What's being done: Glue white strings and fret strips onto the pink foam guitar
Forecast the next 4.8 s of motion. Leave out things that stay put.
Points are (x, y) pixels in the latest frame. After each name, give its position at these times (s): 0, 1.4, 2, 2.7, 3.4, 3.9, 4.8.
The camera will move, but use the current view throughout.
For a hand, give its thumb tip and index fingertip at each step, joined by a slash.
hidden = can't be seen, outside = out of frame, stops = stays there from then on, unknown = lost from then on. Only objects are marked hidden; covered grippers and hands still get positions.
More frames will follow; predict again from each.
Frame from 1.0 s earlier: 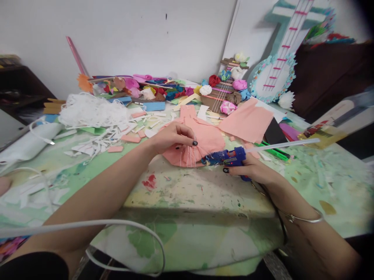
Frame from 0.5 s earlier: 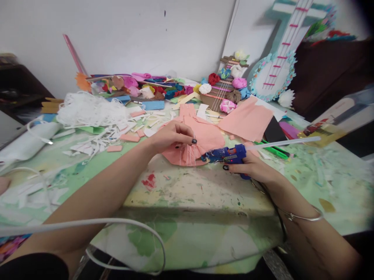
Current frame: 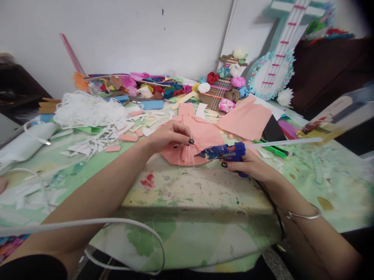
right hand: (223, 165)/(216, 157) (223, 164)/(218, 158) (223, 166)/(219, 161) (221, 166)/(217, 160) (220, 162)/(214, 155) (218, 160)/(210, 151) (220, 162)/(214, 155)

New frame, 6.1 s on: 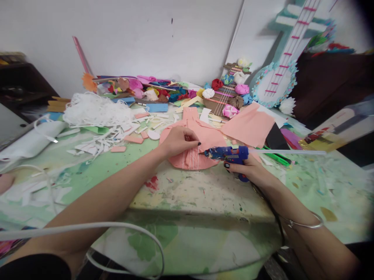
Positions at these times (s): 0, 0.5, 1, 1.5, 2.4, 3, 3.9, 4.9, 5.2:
blue hot glue gun: (234, 155) (234, 155) (234, 155) (234, 154) (234, 154) (236, 153) (237, 151) (229, 145) (229, 145)
right hand: (225, 166)/(220, 160) (224, 167)/(219, 161) (224, 167)/(219, 160) (225, 165)/(221, 162) (224, 166)/(221, 162) (225, 165)/(222, 160) (226, 161)/(224, 159) (219, 154)/(219, 154) (219, 154)/(218, 153)

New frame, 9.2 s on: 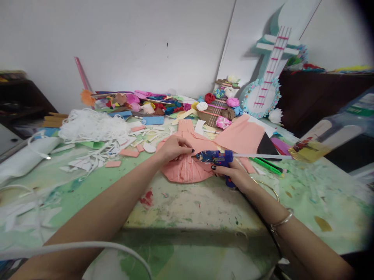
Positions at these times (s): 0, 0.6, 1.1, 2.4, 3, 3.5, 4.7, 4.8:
left hand: (192, 151)/(192, 152) (192, 153)/(193, 151) (192, 153)/(192, 151) (190, 142)/(191, 145) (192, 148)/(192, 146) (186, 151)/(191, 145) (189, 154)/(191, 151) (188, 153)/(191, 151)

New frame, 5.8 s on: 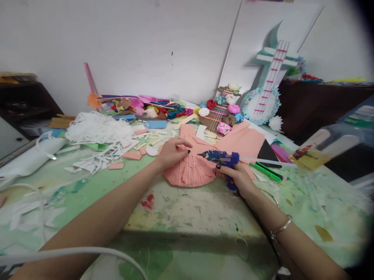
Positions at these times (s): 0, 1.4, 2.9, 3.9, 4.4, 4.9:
left hand: (187, 151)/(191, 149) (189, 157)/(191, 157) (189, 158)/(191, 158) (192, 155)/(193, 154) stops

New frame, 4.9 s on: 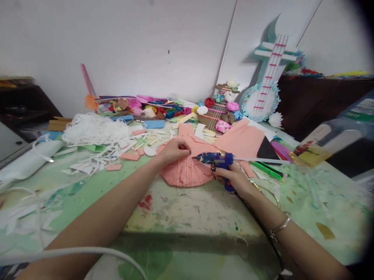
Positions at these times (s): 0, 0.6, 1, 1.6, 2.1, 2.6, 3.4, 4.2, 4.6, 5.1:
pink foam guitar with white strings: (188, 161) (188, 161) (188, 161) (188, 161) (188, 161) (186, 159) (186, 147) (169, 114) (154, 100) (180, 115)
blue hot glue gun: (221, 160) (223, 158) (229, 156) (234, 155) (250, 151) (295, 162) (325, 206) stops
left hand: (189, 154)/(190, 153) (187, 154)/(190, 153) (187, 154)/(191, 154) (187, 151)/(190, 145) (169, 140)/(157, 134) (172, 147)/(160, 134) (168, 134)/(157, 124) (152, 117)/(137, 107) (154, 118)/(136, 106) (172, 134)/(160, 119)
right hand: (213, 170)/(214, 169) (213, 167)/(216, 168) (219, 163)/(220, 168) (223, 161)/(223, 166) (237, 155)/(235, 159) (280, 172)/(291, 169) (253, 176)/(257, 158) (197, 145)/(205, 126) (208, 138)/(208, 142) (195, 148)/(197, 128)

